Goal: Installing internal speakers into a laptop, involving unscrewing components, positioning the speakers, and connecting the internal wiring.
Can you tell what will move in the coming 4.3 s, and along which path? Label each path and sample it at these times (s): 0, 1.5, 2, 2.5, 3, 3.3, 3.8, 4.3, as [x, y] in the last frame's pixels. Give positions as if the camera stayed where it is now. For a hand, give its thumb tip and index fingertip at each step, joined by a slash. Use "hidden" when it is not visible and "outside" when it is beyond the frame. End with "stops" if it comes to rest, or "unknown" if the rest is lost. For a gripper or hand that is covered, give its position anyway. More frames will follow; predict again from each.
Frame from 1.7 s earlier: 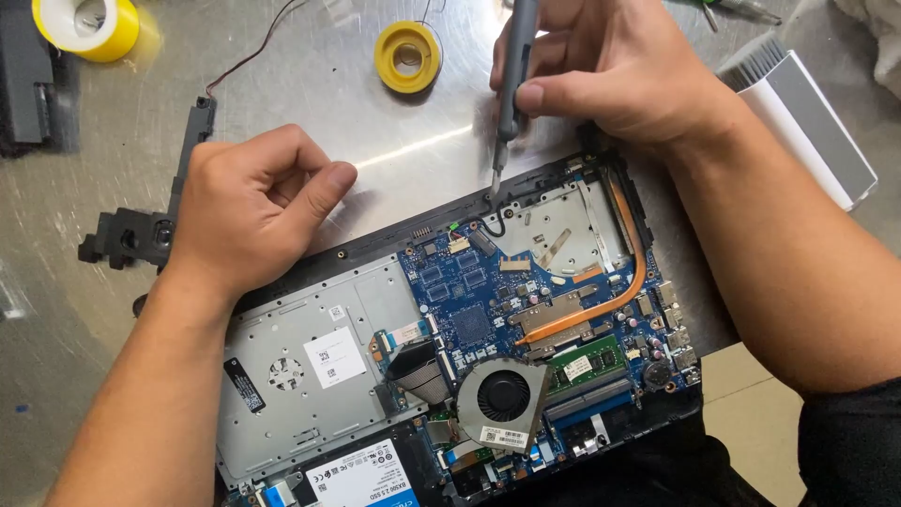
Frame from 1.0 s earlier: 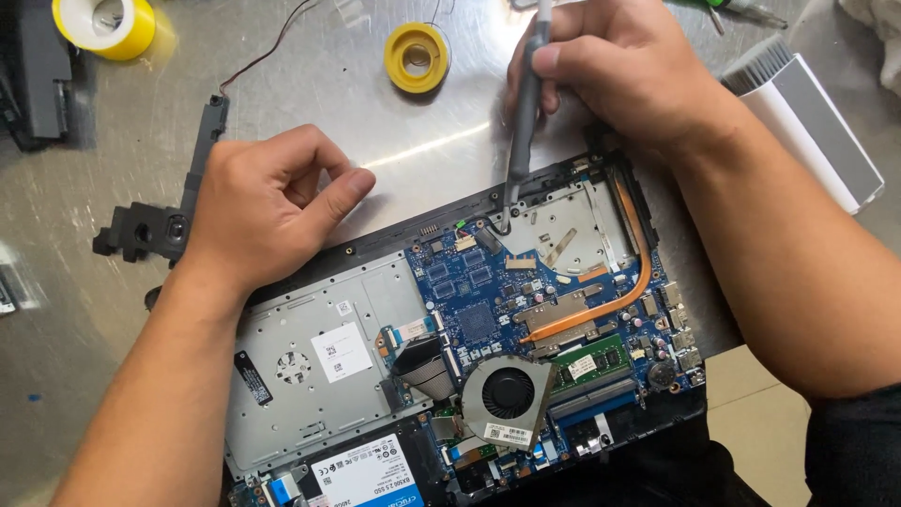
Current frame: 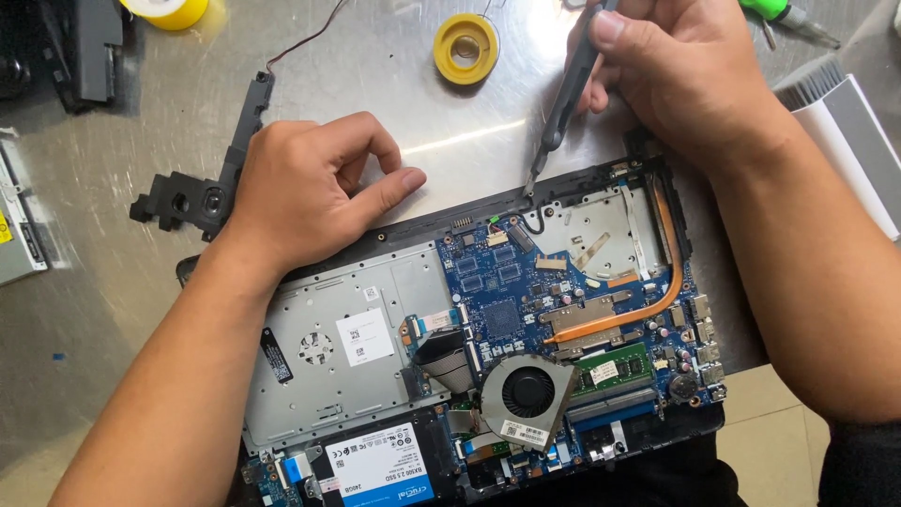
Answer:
dark grey pen-shaped soldering iron: [570, 87] [590, 80] [598, 70] [597, 68] [571, 77] [581, 78] [592, 72] [592, 72]
right hand: [599, 28]/[585, 22] [603, 16]/outside [614, 14]/outside [614, 7]/outside [586, 40]/outside [596, 29]/outside [602, 20]/outside [603, 21]/outside

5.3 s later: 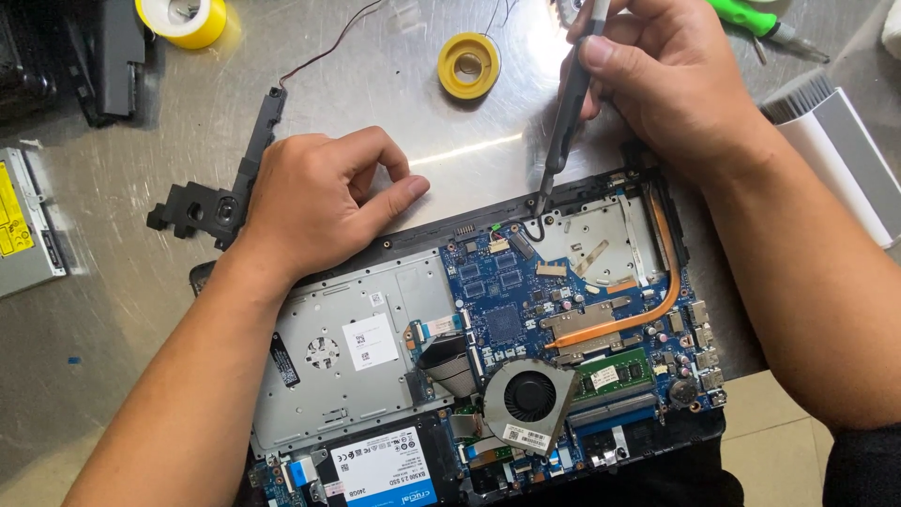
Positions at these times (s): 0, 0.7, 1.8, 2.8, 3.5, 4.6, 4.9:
dark grey pen-shaped soldering iron: [573, 93] [573, 103] [594, 98] [568, 98] [607, 75] [581, 70] [607, 60]
right hand: [584, 52]/[577, 15] [590, 53]/[580, 25] [627, 56]/[603, 36] [572, 62]/[567, 66] [616, 27]/[616, 22] [560, 83]/[549, 35] [593, 68]/[596, 38]

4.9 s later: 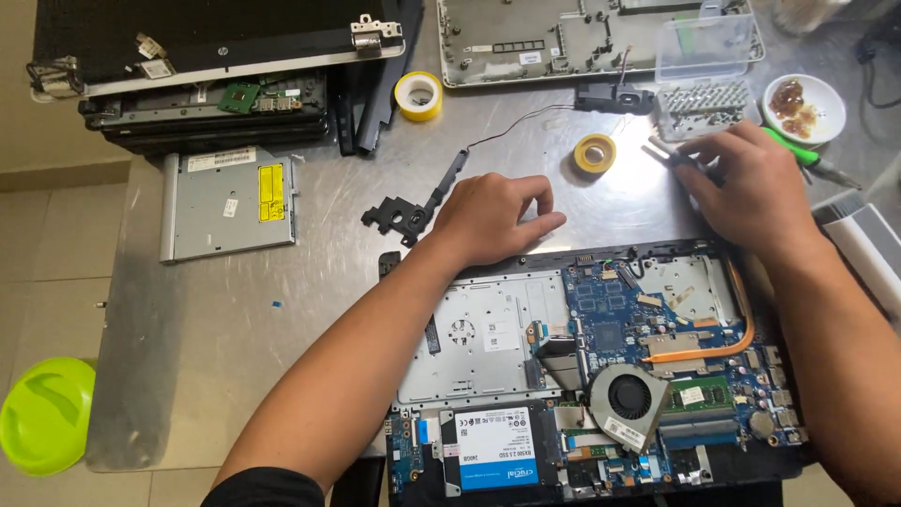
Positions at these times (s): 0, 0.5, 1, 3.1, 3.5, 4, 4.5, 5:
black speaker module with long arm: [405, 215] [405, 215] [405, 215] [406, 208] [397, 216] [362, 247] [419, 506] outside
black rectangular speaker module: [614, 99] [614, 99] [614, 99] [672, 115] [701, 218] [766, 303] outside outside
left hand: [561, 221]/[539, 219] [566, 223]/[541, 220] [554, 225]/[542, 217] [429, 169]/[391, 143] [386, 246]/[371, 220] [312, 275]/[299, 237] outside outside
right hand: [681, 172]/[684, 154] [630, 173]/[627, 130] [456, 176]/[439, 168] [679, 128]/[694, 91] [719, 226]/[758, 139] [789, 328]/[820, 234] outside outside

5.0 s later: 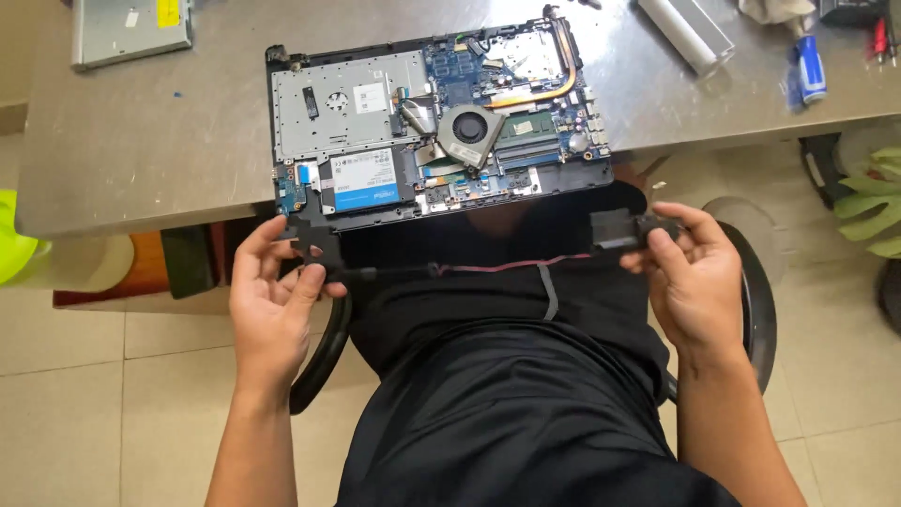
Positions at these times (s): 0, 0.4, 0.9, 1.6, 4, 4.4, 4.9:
black speaker module with long arm: [318, 251] [284, 215] [283, 210] [295, 211] [296, 204] stops
black rectangular speaker module: [629, 230] [579, 169] [570, 162] [570, 166] hidden hidden hidden
left hand: [318, 265]/[283, 222] [287, 227]/[250, 192] [284, 220]/[251, 188] [287, 222]/[251, 208] [315, 224]/[281, 206] [302, 218]/[244, 192] [303, 223]/[237, 186]
right hand: [653, 231]/[657, 209] [606, 174]/[621, 162] [594, 171]/[611, 151] [592, 172]/[610, 152] unknown

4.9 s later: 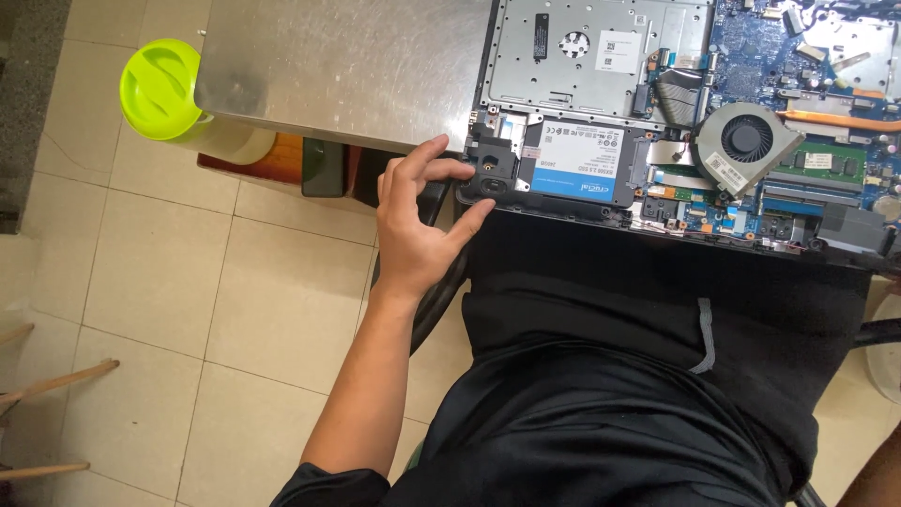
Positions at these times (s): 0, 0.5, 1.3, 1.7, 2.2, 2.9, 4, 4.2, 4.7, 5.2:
left hand: [495, 202]/[445, 142] [491, 203]/[470, 159] [584, 216]/[596, 198] [577, 212]/[596, 200] [767, 271]/[784, 246] [822, 261]/[855, 202] [825, 241]/[860, 218] [818, 234]/[867, 207] [825, 240]/[868, 216] [830, 245]/[864, 219]

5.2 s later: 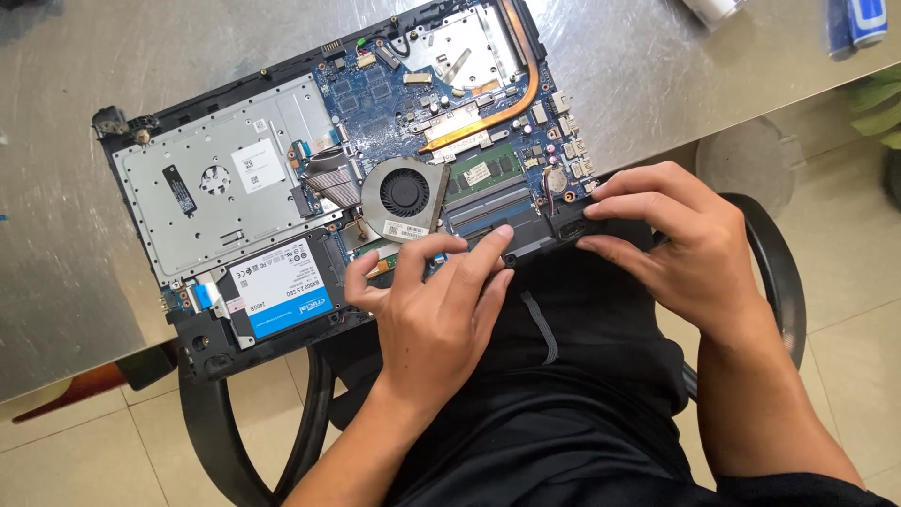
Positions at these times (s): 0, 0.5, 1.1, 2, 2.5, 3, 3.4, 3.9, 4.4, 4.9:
black rectangular speaker module: [546, 230] [544, 228] [612, 204] [545, 230] [547, 224] [547, 230] [524, 221] stops
silver laptop cooling fan: [404, 196] [404, 196] [404, 196] [404, 196] [404, 196] [404, 196] [404, 196] [400, 201] [447, 18] [469, 24]
left hand: [503, 262]/[504, 234] [500, 259]/[494, 237] [489, 248]/[478, 225] [498, 259]/[493, 227] [504, 252]/[497, 224] [513, 260]/[504, 234] [242, 209]/[151, 167] [260, 224]/[191, 172] [263, 233]/[201, 182] [262, 233]/[204, 183]
right hand: [579, 238]/[591, 212] [581, 236]/[592, 205] [586, 206]/[609, 184] [577, 233]/[585, 222] [583, 229]/[588, 222] [584, 229]/[601, 183] [574, 172]/[622, 140] [402, 249]/[393, 169] [472, 65]/outside [468, 82]/outside

